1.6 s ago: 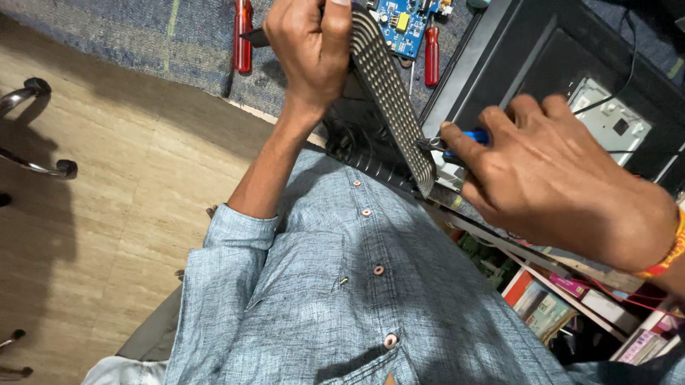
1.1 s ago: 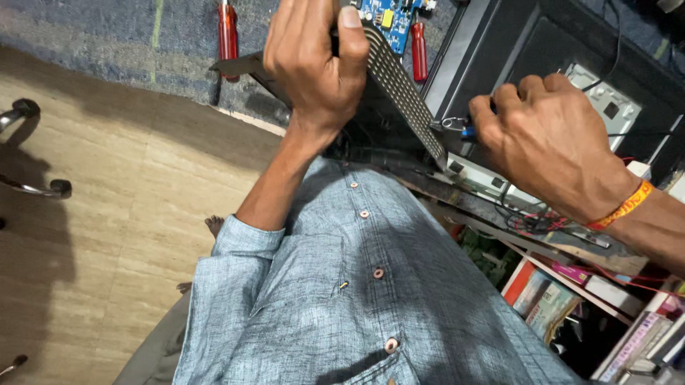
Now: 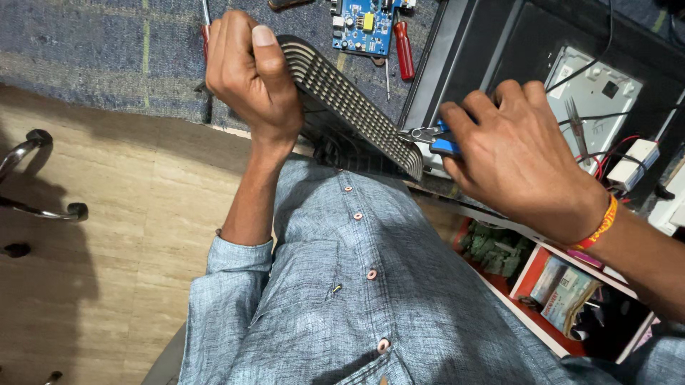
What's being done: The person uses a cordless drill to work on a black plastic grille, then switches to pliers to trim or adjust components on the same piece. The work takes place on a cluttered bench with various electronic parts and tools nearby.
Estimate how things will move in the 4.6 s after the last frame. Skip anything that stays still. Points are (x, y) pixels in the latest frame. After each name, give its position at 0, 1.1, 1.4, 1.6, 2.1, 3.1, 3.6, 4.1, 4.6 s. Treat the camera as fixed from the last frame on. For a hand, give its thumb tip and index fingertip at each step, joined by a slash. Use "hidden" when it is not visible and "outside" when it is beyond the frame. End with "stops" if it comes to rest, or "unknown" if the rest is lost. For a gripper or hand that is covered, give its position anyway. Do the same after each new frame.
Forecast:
black plastic grille panel: (348, 105) (354, 106) (352, 104) (351, 108) (345, 113) (346, 110) (360, 106) (362, 108) (350, 115)
blue-handled cutting pliers: (440, 140) (431, 135) (428, 137) (434, 139) (440, 158) (431, 152) (422, 142) (436, 153) (439, 151)
left hand: (261, 34)/(257, 61) (271, 37)/(268, 61) (275, 40)/(268, 63) (273, 42)/(268, 65) (256, 44)/(258, 66) (255, 43)/(259, 68) (281, 47)/(276, 70) (287, 51)/(281, 75) (270, 49)/(267, 71)
right hand: (447, 158)/(450, 113) (441, 145)/(459, 109) (458, 138)/(465, 118) (460, 142)/(461, 127) (449, 171)/(450, 128) (436, 167)/(439, 123) (464, 158)/(466, 123) (446, 165)/(467, 146) (447, 176)/(449, 131)

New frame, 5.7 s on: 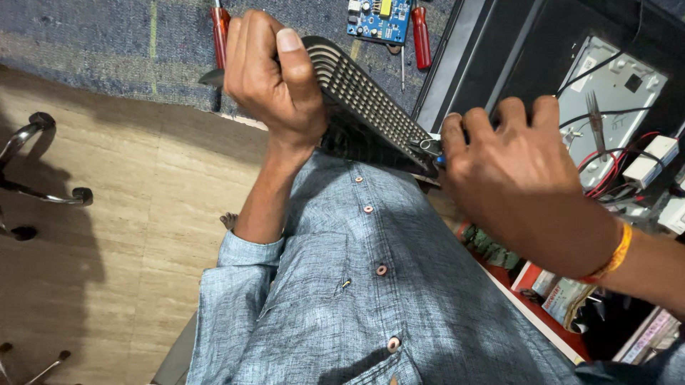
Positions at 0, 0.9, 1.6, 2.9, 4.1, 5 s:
black plastic grille panel: (369, 105) (369, 101) (359, 104) (348, 112) (351, 109) (339, 98)
blue-handled cutting pliers: (439, 155) (431, 143) (447, 154) (460, 144) (452, 135) (455, 122)
left hand: (286, 38)/(284, 59) (290, 33)/(284, 56) (303, 39)/(292, 61) (220, 64)/(246, 87) (224, 68)/(252, 88) (218, 66)/(246, 85)
right hand: (457, 186)/(478, 140) (455, 188)/(486, 131) (450, 171)/(465, 142) (458, 157)/(465, 102) (445, 154)/(449, 102) (439, 136)/(439, 103)

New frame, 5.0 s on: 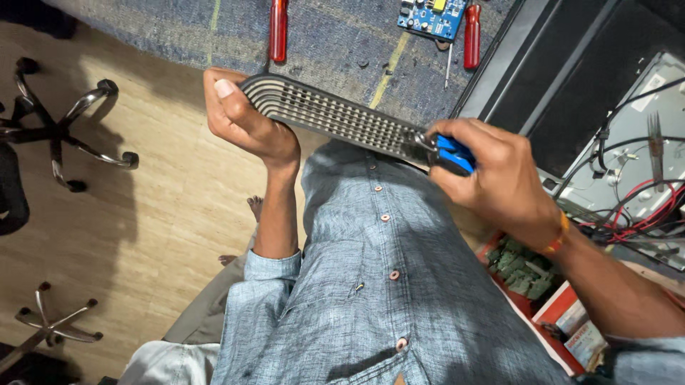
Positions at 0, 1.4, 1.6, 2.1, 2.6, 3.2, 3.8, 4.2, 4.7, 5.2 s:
black plastic grille panel: (337, 119) (343, 131) (337, 135) (343, 133) (377, 98) (376, 96) (364, 104) (360, 103) (357, 98) (357, 95)
blue-handled cutting pliers: (449, 152) (432, 162) (436, 157) (472, 143) (490, 92) (493, 107) (530, 154) (461, 149) (453, 132) (455, 130)
left hand: (221, 86)/(250, 100) (230, 89)/(257, 97) (226, 89)/(257, 97) (205, 91)/(250, 98) (240, 110)/(269, 104) (374, 129)/(341, 56) (372, 124)/(370, 56) (391, 138)/(365, 49) (388, 131)/(360, 49) (390, 129)/(359, 44)
right hand: (433, 163)/(436, 132) (428, 186)/(438, 136) (437, 181)/(436, 144) (454, 152)/(453, 121) (506, 74)/(491, 59) (510, 92)/(501, 70) (517, 193)/(537, 121) (450, 170)/(459, 119) (457, 160)/(447, 100) (460, 158)/(445, 95)

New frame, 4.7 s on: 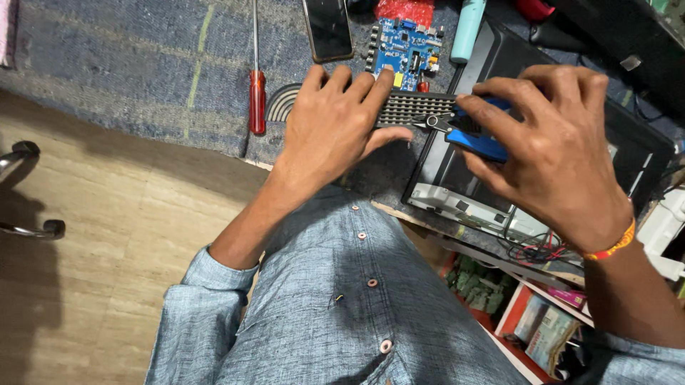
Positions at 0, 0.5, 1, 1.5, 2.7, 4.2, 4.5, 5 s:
blue-handled cutting pliers: (469, 130) (470, 129) (469, 127) (463, 121) (448, 123) (443, 126) (439, 125) (505, 139)
left hand: (409, 137)/(385, 69) (410, 136)/(384, 66) (409, 138)/(385, 67) (401, 138)/(385, 65) (403, 138)/(388, 78) (401, 144)/(394, 86) stops
right hand: (472, 157)/(465, 102) (474, 154)/(463, 98) (474, 154)/(463, 97) (466, 147)/(465, 91) (439, 144)/(463, 110) (465, 124)/(453, 110) (458, 127)/(452, 109) (448, 127)/(436, 102)

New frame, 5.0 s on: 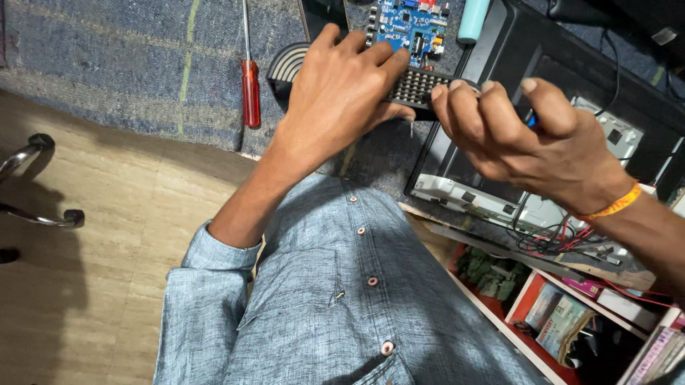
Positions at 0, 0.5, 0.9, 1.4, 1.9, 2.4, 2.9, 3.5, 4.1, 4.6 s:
black plastic grille panel: (398, 86) (395, 88) (397, 82) (392, 83) (385, 97) (386, 91) (386, 90) (380, 90) (391, 94) (391, 87)
blue-handled cutting pliers: (524, 115) (469, 60) (433, 88) (479, 78) (540, 73) (465, 113) (476, 120) (418, 80) (454, 78) (471, 81)
left hand: (406, 122)/(396, 60) (403, 119)/(392, 63) (407, 109)/(389, 55) (404, 111)/(391, 54) (396, 124)/(391, 58) (400, 124)/(393, 54) (399, 122)/(389, 59) (393, 119)/(390, 83) (422, 99)/(409, 72) (408, 96)/(404, 62)
right hand: (459, 105)/(447, 77) (479, 93)/(417, 56) (464, 74)/(481, 41) (487, 78)/(467, 47) (505, 122)/(536, 63) (488, 107)/(462, 92) (477, 105)/(453, 94) (463, 100)/(404, 93) (482, 77)/(463, 48) (517, 95)/(459, 35)

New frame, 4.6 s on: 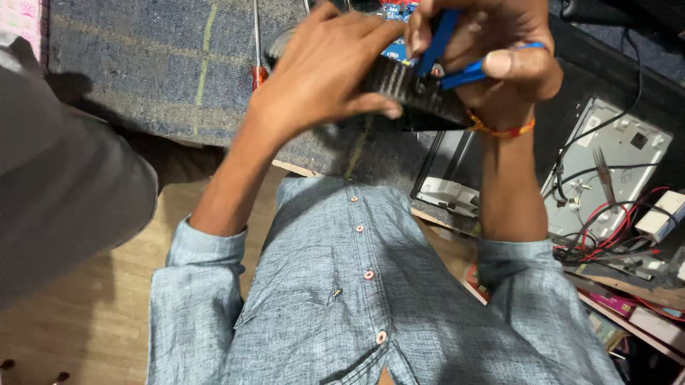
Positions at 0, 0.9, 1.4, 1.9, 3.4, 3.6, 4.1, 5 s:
black plastic grille panel: (380, 77) (371, 75) (372, 73) (376, 72) (371, 90) (369, 88) (368, 84) (374, 92)
blue-handled cutting pliers: (452, 62) (440, 87) (447, 89) (487, 86) (456, 102) (452, 123) (423, 119) (536, 53)
left hand: (398, 86)/(392, 51) (353, 59)/(359, 43) (356, 57)/(357, 45) (354, 52)/(357, 45) (352, 65)/(352, 63) stops
right hand: (500, 74)/(437, 15) (462, 108)/(414, 51) (454, 94)/(433, 79) (573, 72)/(506, 62) (517, 125)/(465, 48) (480, 154)/(438, 100) (422, 127)/(387, 107) outside/(591, 13)

